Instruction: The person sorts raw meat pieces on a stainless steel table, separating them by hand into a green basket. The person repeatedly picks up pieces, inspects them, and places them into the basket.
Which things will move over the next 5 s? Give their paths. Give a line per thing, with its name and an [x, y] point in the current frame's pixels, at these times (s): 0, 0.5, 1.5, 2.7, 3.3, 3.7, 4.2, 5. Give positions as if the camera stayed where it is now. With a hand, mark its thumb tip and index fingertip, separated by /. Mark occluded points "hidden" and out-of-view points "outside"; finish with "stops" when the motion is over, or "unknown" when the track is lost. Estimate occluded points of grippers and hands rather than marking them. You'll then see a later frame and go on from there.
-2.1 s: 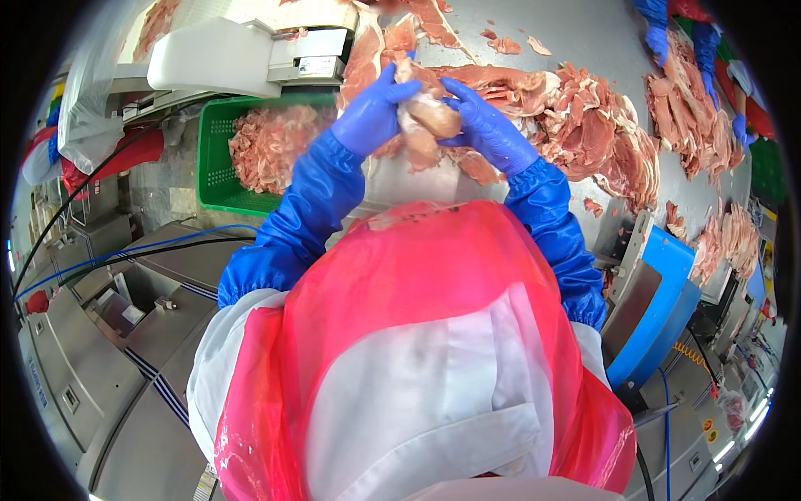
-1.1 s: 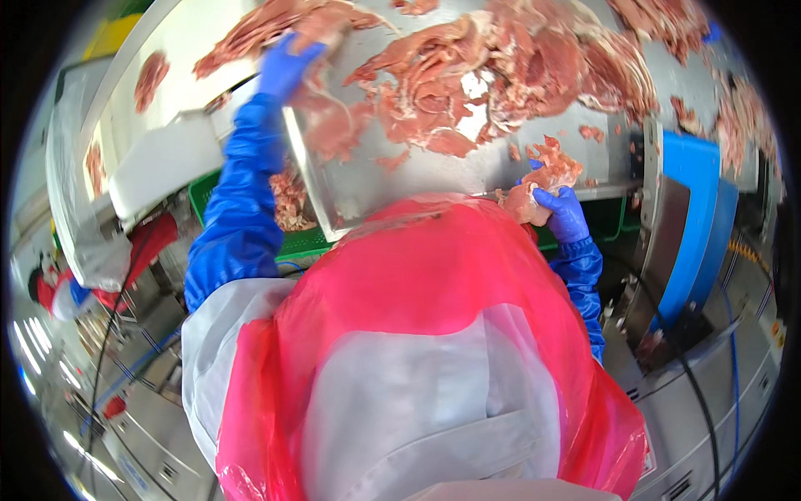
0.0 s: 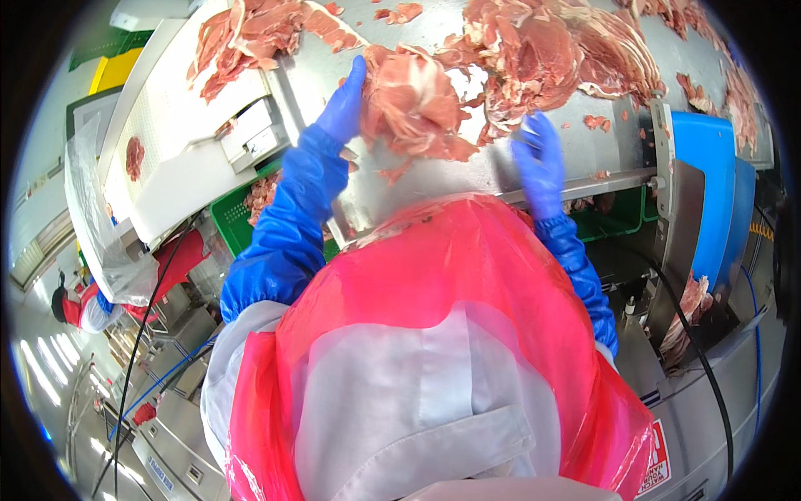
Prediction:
bunch of long meat slices: [411, 100] [302, 91] [166, 82] [90, 220] stops
loose heap of meat slices and scraps: [526, 56] [526, 56] [526, 56] [521, 59] [469, 75] [467, 77] [483, 93] [497, 75]
fatty meat strip: hidden hidden hidden hidden hidden [429, 53] [437, 71] [345, 92]
left hand: [374, 64]/[397, 71] [195, 90]/[208, 63] [210, 36]/[199, 32] [426, 83]/[431, 61] [408, 105]/[374, 68] [403, 74]/[398, 53] [353, 75]/[350, 65] [453, 65]/[455, 44]
right hand: [515, 147]/[539, 118] [451, 93]/[449, 88] [508, 161]/[525, 132] [543, 61]/outside [514, 101]/[529, 50] [479, 35]/[480, 11] [540, 53]/[538, 41] [524, 98]/[524, 72]

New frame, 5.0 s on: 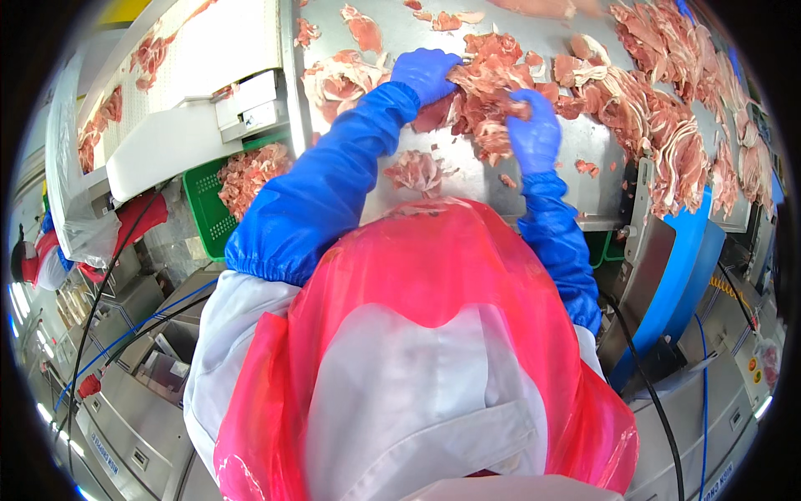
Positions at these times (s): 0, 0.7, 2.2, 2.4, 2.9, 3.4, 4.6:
loose heap of meat slices and scraps: [491, 94] [467, 109] stops
torn lean meat piece: hidden hidden [486, 168] [499, 187] [535, 220] hidden hidden
handful of fatty meat strips: hidden [457, 75] [429, 92] [425, 94] [378, 74] [387, 65] [358, 58]
left hand: [450, 79]/[456, 61] [453, 82]/[450, 58] [419, 79]/[421, 63] [419, 71]/[419, 59] [365, 43]/[363, 39] [382, 26]/[395, 15] [323, 34]/[337, 28]
right hand: [511, 118]/[515, 95] [450, 81]/[459, 41] [462, 130]/[467, 102] [482, 151]/[491, 126] [534, 193]/[536, 181] [401, 115]/[417, 59] [500, 104]/[501, 64]

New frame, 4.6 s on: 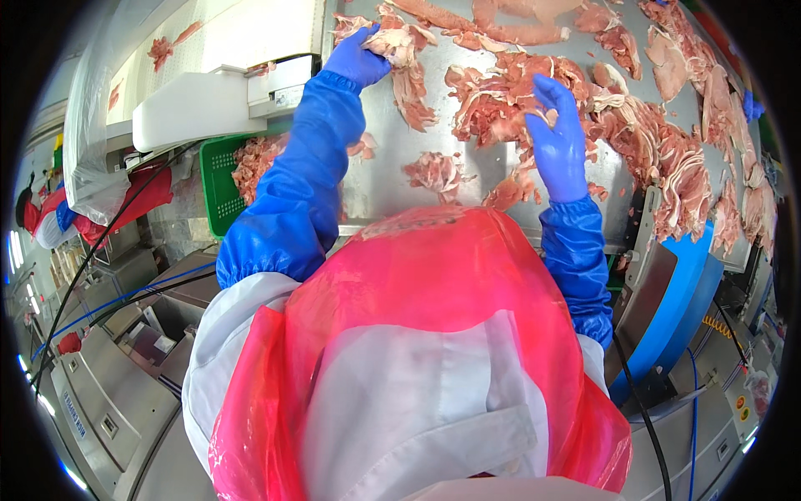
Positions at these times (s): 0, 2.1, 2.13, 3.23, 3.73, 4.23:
handful of fatty meat strips: [398, 56] [367, 81] [373, 75] [432, 108] [446, 118] [449, 116]
left hand: [369, 28]/[383, 25] [370, 77]/[367, 59] [375, 72]/[372, 53] [443, 131]/[437, 126] [428, 157]/[411, 149] [417, 166]/[405, 154]
right hand: [529, 115]/[535, 79] [546, 158]/[548, 139] [558, 147]/[563, 128] [470, 108]/[439, 116] [476, 67]/[461, 67] [465, 79]/[466, 75]

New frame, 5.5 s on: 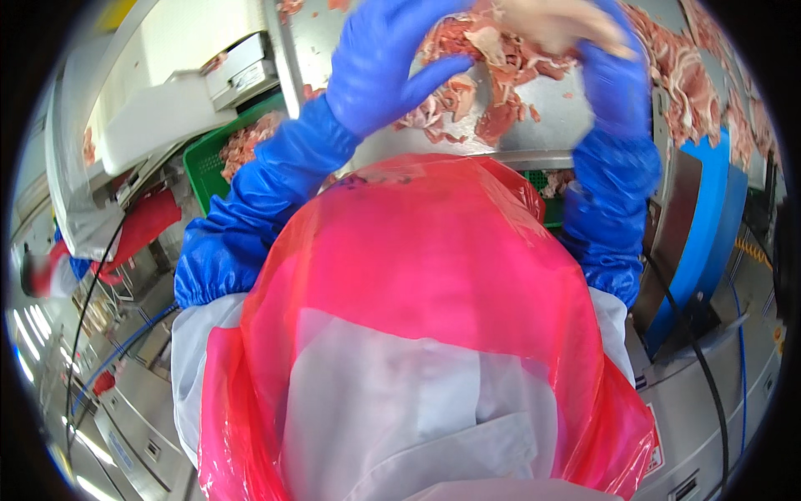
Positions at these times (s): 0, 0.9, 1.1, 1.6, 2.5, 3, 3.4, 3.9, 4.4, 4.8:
loose heap of meat slices and scraps: [501, 56] [501, 56] [501, 56] [501, 56] [501, 56] [501, 56] outside [303, 4] outside outside
small clump of meat trimmings: [438, 106] [424, 80] [422, 81] [437, 76] [370, 24] [235, 2] [227, 11] hidden hidden hidden
left hand: [461, 49]/[477, 9] [408, 56]/[437, 68] [415, 71]/[429, 77] [416, 56]/[426, 66] [357, 11]/[369, 11] outside outside [322, 79]/[305, 43] [350, 65]/[367, 46] outside
right hand: [577, 37]/[576, 14] [451, 99]/[465, 59] [419, 87]/[431, 49] [463, 53]/[468, 45] [379, 6]/outside outside outside [473, 52]/outside outside outside

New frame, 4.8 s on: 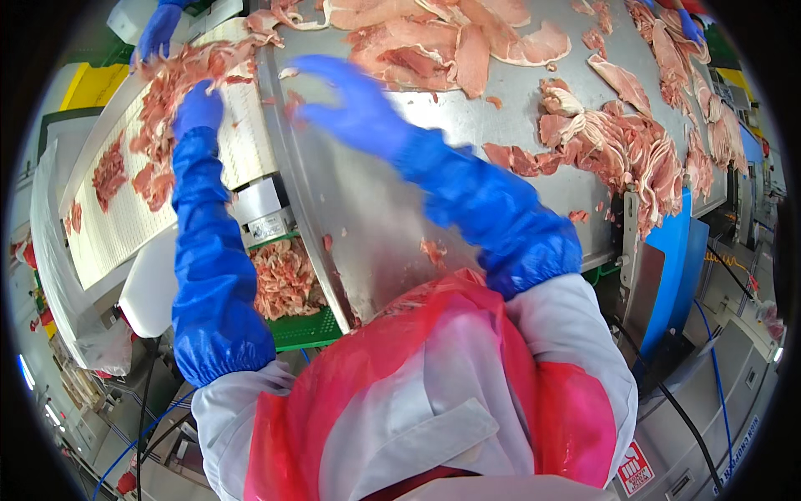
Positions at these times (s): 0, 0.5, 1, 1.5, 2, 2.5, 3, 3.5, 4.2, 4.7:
loose heap of meat slices and scraps: [169, 100] [151, 131] [151, 131] [151, 131] hidden hidden hidden hidden hidden hidden
small stack of fat-edged meat slices: [576, 128] [576, 128] [576, 128] [560, 124] [421, 155] [352, 194] [411, 204] [469, 229] stops
large stack of fat-edged meat slices: [645, 169] [645, 169] [645, 169] [645, 169] [645, 169] [615, 166] [613, 169] [441, 131] [447, 143] [447, 143]
broad flat meat slices: [413, 56] [415, 60] [240, 71] [181, 98] [181, 98] [181, 98] [181, 98] hidden hidden hidden
left hand: [217, 91]/[211, 81] [403, 43]/[376, 30] [191, 86]/[169, 87] [335, 231]/[327, 202] [372, 166]/[342, 151] [314, 181]/[296, 176] [391, 158]/[378, 143] [450, 176]/[431, 161] [432, 205]/[411, 193] [508, 198]/[514, 180]
right hand: [299, 113]/[297, 65] [441, 65]/[471, 44] [247, 104]/[246, 77] [593, 135]/[601, 110] [462, 176]/[449, 140] [660, 154]/[665, 157] [652, 145]/[639, 145] [475, 99]/[470, 79] [570, 214]/[592, 203] [585, 194]/[596, 200]

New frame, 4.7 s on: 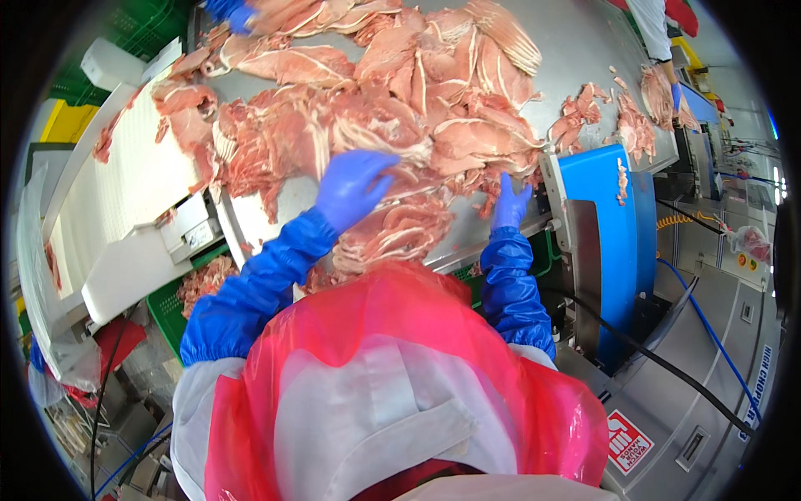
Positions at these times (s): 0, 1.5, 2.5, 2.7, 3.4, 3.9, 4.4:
small stack of fat-edged meat slices: [394, 225] [394, 225] [394, 225] [394, 225] [394, 225] [390, 240] [340, 200]
large stack of fat-edged meat slices: [363, 129] [363, 129] [363, 129] [373, 148] [384, 159] [332, 160] [332, 160]
handful of pink meat slices: [190, 115] [186, 125] [92, 213] stops
left hand: [393, 180]/[395, 162] [122, 138]/[130, 131] [331, 219]/[323, 200] [315, 198]/[323, 189] [330, 144]/[340, 136] [358, 279]/[348, 234] [273, 188]/[283, 173]
right hand: [501, 174]/[520, 181] [156, 92]/[155, 91] [448, 164]/[460, 152] [429, 122]/[432, 121] [436, 99]/[417, 98] [419, 265]/[417, 218] [364, 200]/[357, 195]

